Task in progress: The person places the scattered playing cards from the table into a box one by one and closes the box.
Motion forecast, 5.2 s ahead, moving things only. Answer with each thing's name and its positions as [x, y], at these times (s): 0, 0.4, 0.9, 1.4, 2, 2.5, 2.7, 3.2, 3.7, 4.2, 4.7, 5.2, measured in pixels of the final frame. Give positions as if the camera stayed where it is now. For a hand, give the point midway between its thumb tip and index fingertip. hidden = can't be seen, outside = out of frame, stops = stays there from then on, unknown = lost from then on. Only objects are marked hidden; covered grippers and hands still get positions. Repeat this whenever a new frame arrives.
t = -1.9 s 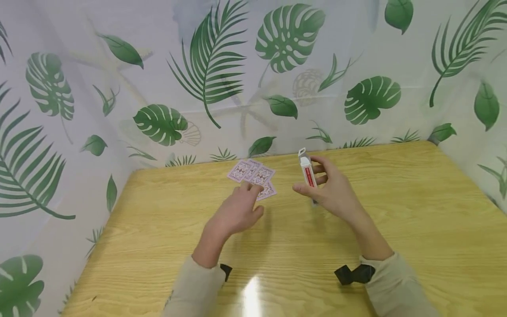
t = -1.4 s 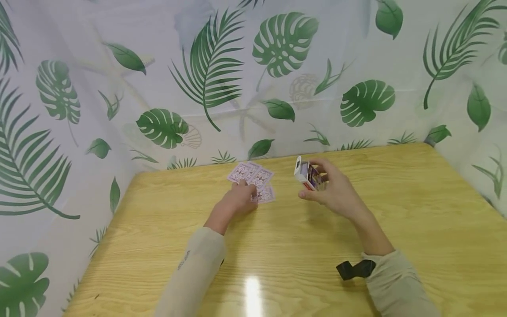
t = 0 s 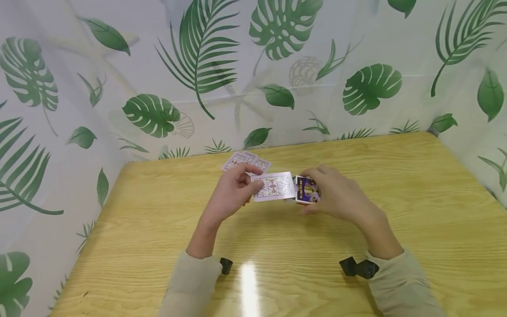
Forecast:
purple playing card box: [309, 190] [310, 192] [309, 194] [309, 192] [309, 190] [306, 192] [304, 193] [300, 196] [302, 194] [311, 190] stops
purple-patterned playing card: [273, 187] [275, 190] [275, 190] [279, 190] [288, 191] [288, 193] [286, 194] [283, 198] hidden hidden hidden hidden
purple-patterned playing card: [234, 163] [234, 163] [234, 163] [234, 163] [234, 163] [234, 163] [234, 163] [234, 163] [234, 163] [235, 164] [231, 175] [232, 193]
left hand: [270, 178] [272, 180] [273, 178] [275, 176] [278, 176] [282, 178] [283, 178] [287, 182] [290, 187] [253, 174] [237, 178] [236, 192]

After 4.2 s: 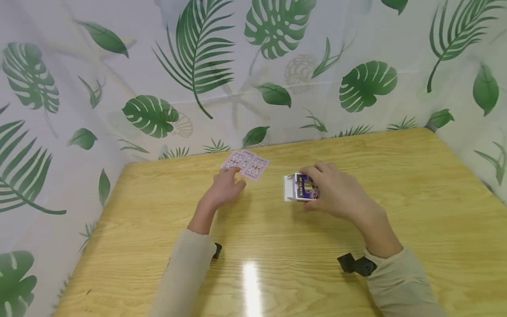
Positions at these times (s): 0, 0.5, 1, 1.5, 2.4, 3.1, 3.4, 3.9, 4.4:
purple playing card box: [307, 187] [307, 188] [306, 189] [309, 187] [311, 188] [310, 189] [310, 190] [309, 192] [301, 196]
purple-patterned playing card: [233, 163] [229, 174] [231, 191] [261, 181] [276, 186] [283, 189] [286, 189] [288, 191] [284, 197]
left hand: [252, 173] [236, 177] [235, 191] [261, 179] [270, 174] [275, 179] [277, 180] [282, 184] [284, 184]

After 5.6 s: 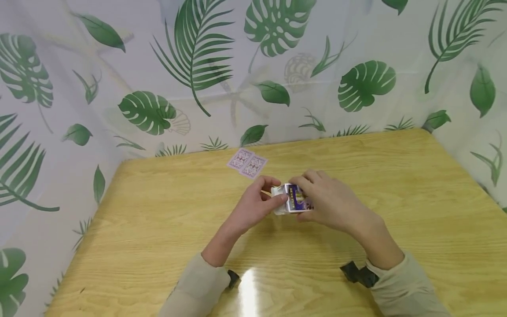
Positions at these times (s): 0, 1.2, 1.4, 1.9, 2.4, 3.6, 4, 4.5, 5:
purple playing card box: [300, 197] [306, 197] [308, 197] stops
purple-patterned playing card: [253, 166] [253, 166] [253, 166] [258, 188] [259, 202] [255, 222] [253, 215] [269, 195] [277, 197]
left hand: [288, 189] [259, 175] [263, 181] [257, 198] [259, 205] [255, 219] [254, 212] [264, 185] [272, 186]
right hand: [297, 198] [303, 197] [305, 196] stops

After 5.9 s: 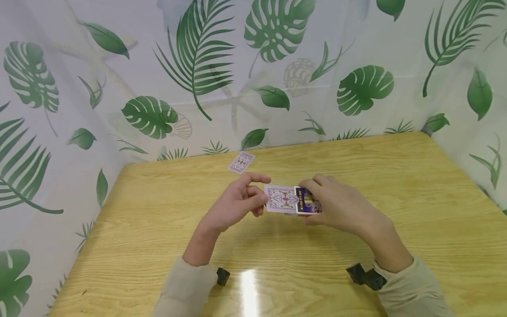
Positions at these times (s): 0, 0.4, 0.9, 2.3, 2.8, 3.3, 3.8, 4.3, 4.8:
purple playing card box: [310, 201] [308, 201] [307, 202] [297, 207] [301, 204] [306, 202] [305, 202] [307, 201] [309, 199]
purple-patterned playing card: [242, 162] [242, 162] [242, 162] [242, 162] [242, 162] [246, 170] [251, 187] [262, 203] [268, 182]
left hand: [275, 186] [277, 188] [282, 190] [288, 195] [278, 180] [250, 173] [254, 190] [263, 196] [266, 180]
right hand: [305, 201] [304, 201] [303, 202] [296, 206] [300, 204] [305, 201] [304, 202] [304, 201] [309, 199]

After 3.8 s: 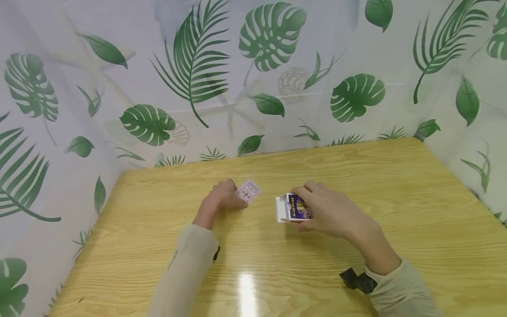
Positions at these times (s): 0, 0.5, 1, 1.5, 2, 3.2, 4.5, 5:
purple-patterned playing card: [247, 192] [258, 208] [263, 187] [267, 205] [268, 205] [277, 205] [280, 207] hidden
left hand: [250, 195] [260, 201] [262, 186] [266, 195] [266, 194] [269, 194] [282, 197] [285, 198]

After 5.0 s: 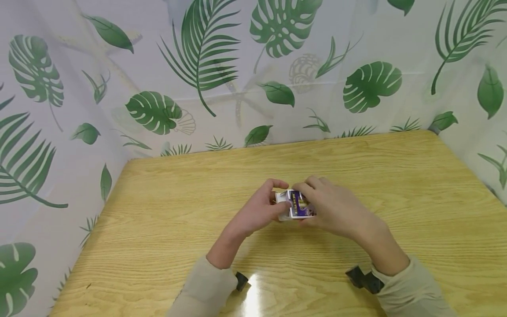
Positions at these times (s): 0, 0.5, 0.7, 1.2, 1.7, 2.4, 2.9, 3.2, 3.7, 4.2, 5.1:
purple playing card box: [302, 203] [305, 172] [297, 174] [276, 172] [283, 174] [284, 180] [283, 181] [283, 181] [283, 181] [284, 181] [282, 199]
left hand: [294, 191] [286, 168] [279, 167] [271, 156] [274, 156] [281, 160] [279, 161] [278, 159] [279, 160] [279, 163] [281, 195]
right hand: [301, 203] [305, 172] [300, 174] [291, 158] [298, 153] [293, 160] [293, 161] [292, 161] [292, 163] [292, 164] [288, 195]

